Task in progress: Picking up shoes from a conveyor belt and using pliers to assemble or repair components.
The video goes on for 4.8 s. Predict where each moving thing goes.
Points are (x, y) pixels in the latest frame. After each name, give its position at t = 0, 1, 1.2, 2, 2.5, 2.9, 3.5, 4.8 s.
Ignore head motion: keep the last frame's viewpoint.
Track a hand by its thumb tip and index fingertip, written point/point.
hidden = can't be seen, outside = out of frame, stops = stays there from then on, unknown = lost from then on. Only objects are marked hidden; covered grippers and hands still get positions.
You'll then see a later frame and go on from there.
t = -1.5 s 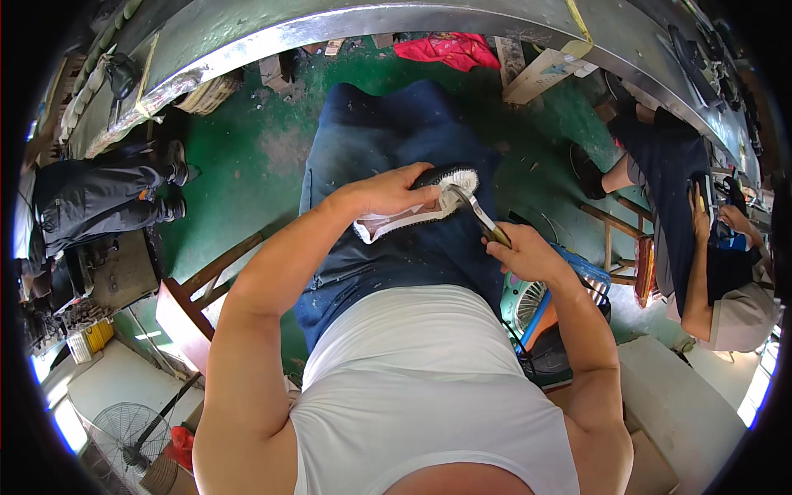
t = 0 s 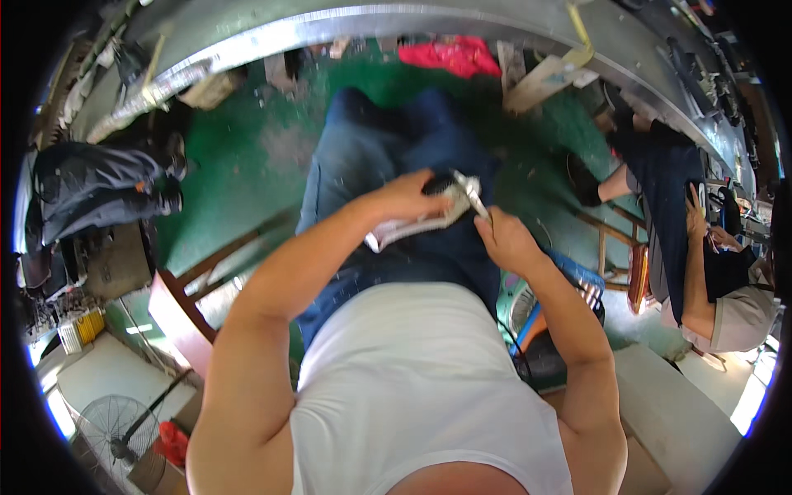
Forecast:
metal lasting pliers: (475, 202) (620, 40) (622, 42) (623, 51) (615, 39) (617, 23) (492, 163) (428, 180)
black loafer on a last: (418, 213) outside outside outside outside outside outside hidden
black loafer on a last: hidden outside outside outside outside outside outside (398, 193)
left hand: (450, 209)/(431, 188) outside outside outside outside (290, 6)/outside outside (400, 156)/(402, 129)
right hand: (485, 220)/(491, 222) (621, 47)/(635, 49) (626, 53)/(639, 55) (624, 60)/(638, 60) (619, 52)/(632, 51) (620, 39)/(633, 38) (486, 197)/(487, 184) (435, 200)/(422, 201)

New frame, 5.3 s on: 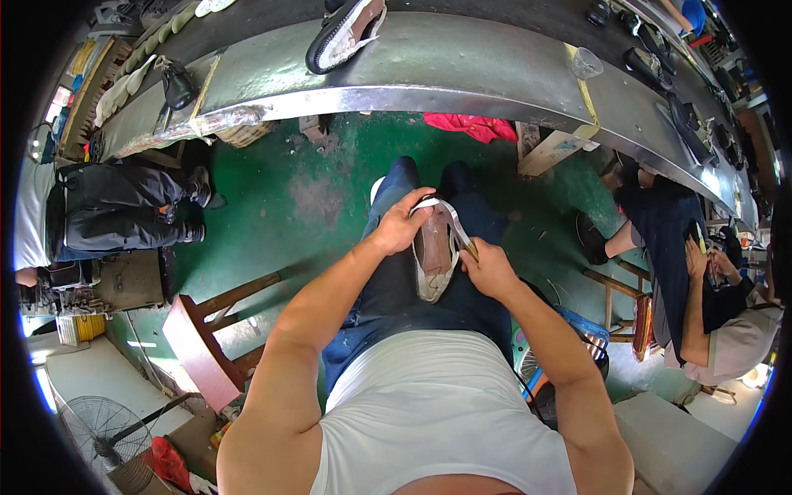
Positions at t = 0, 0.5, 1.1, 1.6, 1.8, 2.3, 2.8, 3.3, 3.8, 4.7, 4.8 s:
metal lasting pliers: (460, 233) (465, 265) (508, 223) (486, 238) (497, 244) (468, 290) (458, 287) (481, 268) (477, 252) (508, 274) (505, 277)
black loafer on a last: (433, 250) (433, 248) (449, 240) (448, 267) (457, 265) (460, 267) (446, 255) (454, 260) (455, 260) (446, 242) (439, 231)
left hand: (430, 211)/(434, 191) (437, 212)/(431, 185) (449, 266)/(449, 206) (430, 275)/(439, 255) (436, 298)/(435, 252) (431, 266)/(446, 258) (415, 255)/(420, 251) (438, 275)/(440, 247) (444, 280)/(455, 252) (420, 266)/(422, 210) (437, 243)/(434, 190)
right hand: (462, 256)/(465, 253) (480, 296)/(476, 279) (489, 259)/(491, 235) (470, 272)/(483, 254) (492, 279)/(505, 262) (500, 301)/(497, 294) (482, 299)/(481, 284) (496, 282)/(498, 270) (483, 266)/(495, 265) (496, 300)/(495, 296) (496, 302)/(495, 296)

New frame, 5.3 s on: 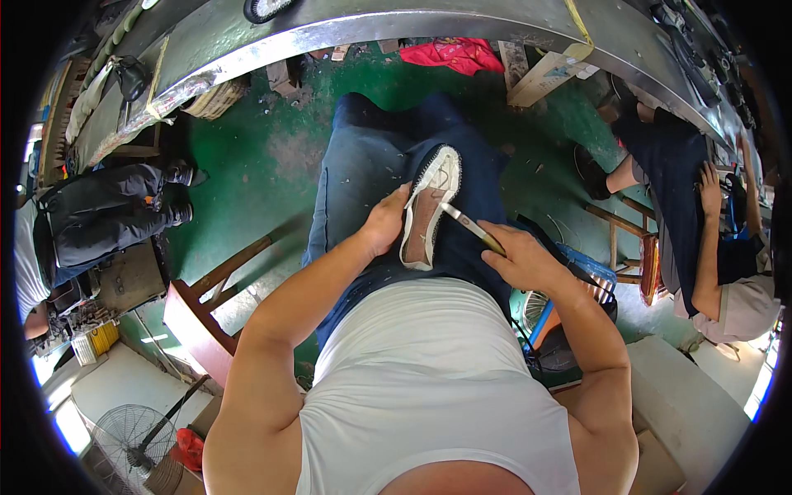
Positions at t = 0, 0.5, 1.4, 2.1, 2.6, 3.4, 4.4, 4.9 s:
metal lasting pliers: (471, 226) (442, 212) (480, 191) (462, 202) (486, 201) (490, 198) (462, 199) (449, 193)
black loafer on a last: (429, 207) (424, 203) (440, 195) (434, 198) (419, 122) outside outside outside
black loafer on a last: (267, 7) (267, 7) (267, 7) (267, 7) (267, 7) hidden (407, 199) (412, 203)
left hand: (404, 182)/(424, 188) (404, 192)/(408, 179) (437, 206)/(436, 170) (430, 240)/(409, 186) (426, 88)/(433, 96) outside (398, 158)/(400, 130) (403, 166)/(400, 136)
right hand: (486, 251)/(482, 221) (451, 240)/(459, 232) (481, 201)/(478, 217) (471, 220)/(482, 220) (493, 211)/(480, 223) (499, 207)/(479, 218) (469, 238)/(465, 226) (453, 220)/(449, 216)

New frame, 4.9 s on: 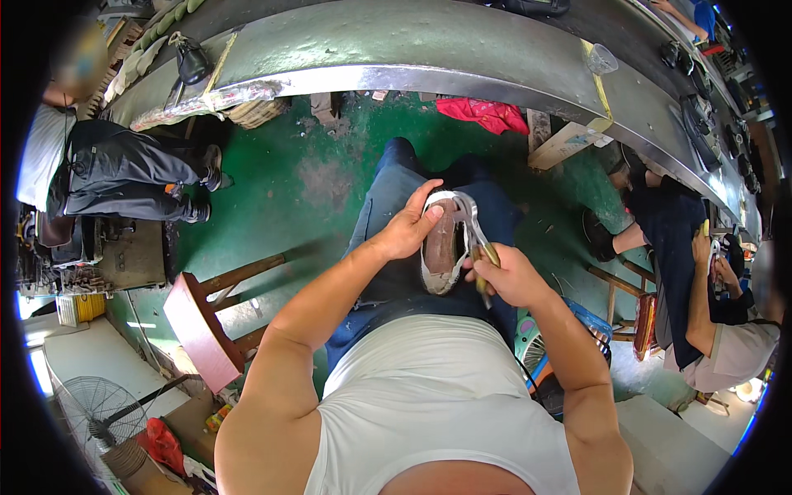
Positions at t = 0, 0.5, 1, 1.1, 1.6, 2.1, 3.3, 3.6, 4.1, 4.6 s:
metal lasting pliers: (476, 238) (482, 230) (476, 223) (472, 221) (475, 252) (486, 207) (491, 191) (513, 204) (483, 205) (479, 207)
black loafer on a last: (443, 243) (446, 244) (442, 239) (443, 237) (431, 230) (410, 217) (464, 260) (457, 260) (462, 245) (459, 248)
left hand: (440, 209)/(440, 182) (450, 210)/(454, 183) (444, 200)/(448, 182) (443, 197)/(447, 179) (423, 179)/(424, 164) (362, 143)/(411, 126) (456, 298)/(464, 239) (453, 298)/(458, 238) (464, 282)/(442, 217) (472, 290)/(441, 216)
right hand: (478, 262)/(474, 258) (486, 250)/(480, 253) (473, 246)/(476, 252) (471, 245)/(475, 245) (489, 281)/(487, 275) (494, 249)/(487, 235) (482, 219)/(488, 210) (495, 228)/(495, 214) (470, 232)/(467, 213) (466, 233)/(467, 216)

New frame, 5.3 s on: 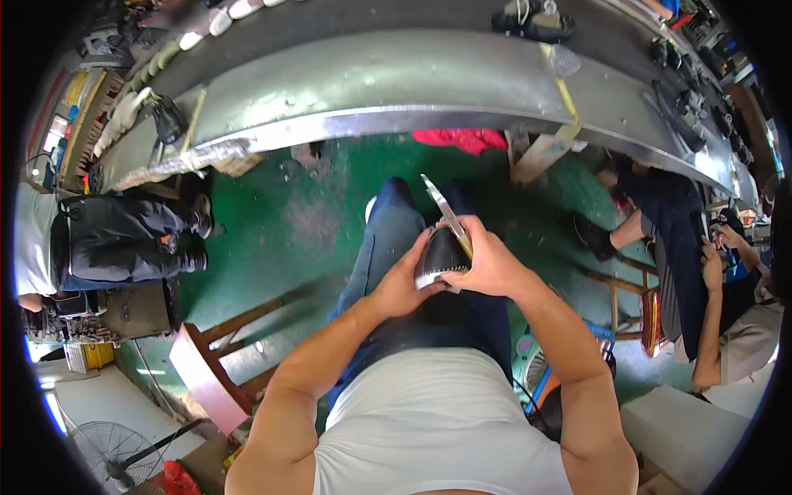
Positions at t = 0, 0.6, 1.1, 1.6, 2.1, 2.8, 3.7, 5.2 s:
metal lasting pliers: (448, 215) (467, 253) (459, 304) (451, 302) (436, 305) (479, 278) (441, 306) (470, 273)
black loafer on a last: (442, 257) (433, 281) (449, 282) (448, 280) (437, 271) (440, 275) stops
left hand: (442, 288)/(425, 228) (414, 285)/(428, 276) (439, 314)/(426, 270) (432, 318)/(424, 270) (400, 265)/(419, 268) (432, 289)/(437, 258) (428, 320)/(415, 270) (419, 253)/(431, 255)
right hand: (443, 277)/(456, 222) (456, 290)/(468, 272) (483, 312)/(484, 297) (479, 321)/(484, 311) (451, 325)/(458, 318) (489, 300)/(499, 300) (451, 319)/(462, 313) (484, 293)/(492, 289)

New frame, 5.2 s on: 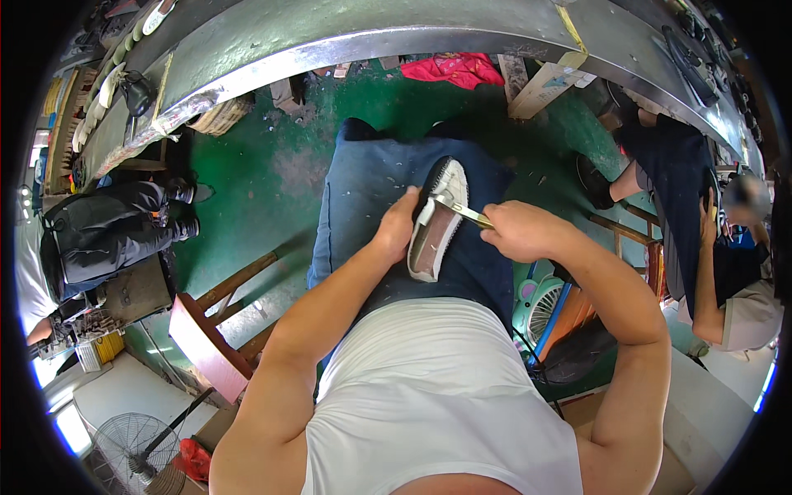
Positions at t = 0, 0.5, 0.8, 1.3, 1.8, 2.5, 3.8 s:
metal lasting pliers: (468, 213) (459, 223) (478, 226) (468, 189) (476, 246) (474, 256) (488, 235)
black loafer on a last: (437, 219) (435, 218) (439, 220) (438, 221) (436, 218) (440, 220) (422, 88)
left hand: (411, 190)/(425, 193) (432, 192)/(433, 183) (451, 200)/(442, 191) (448, 199)/(437, 194) (452, 201)/(445, 195) (446, 232)/(424, 187) (364, 94)/(421, 82)
right hand: (484, 235)/(493, 231) (458, 249)/(461, 258) (487, 249)/(480, 255) (477, 197)/(489, 213) (495, 265)/(495, 249) (499, 273)/(504, 265) (492, 248)/(491, 260)

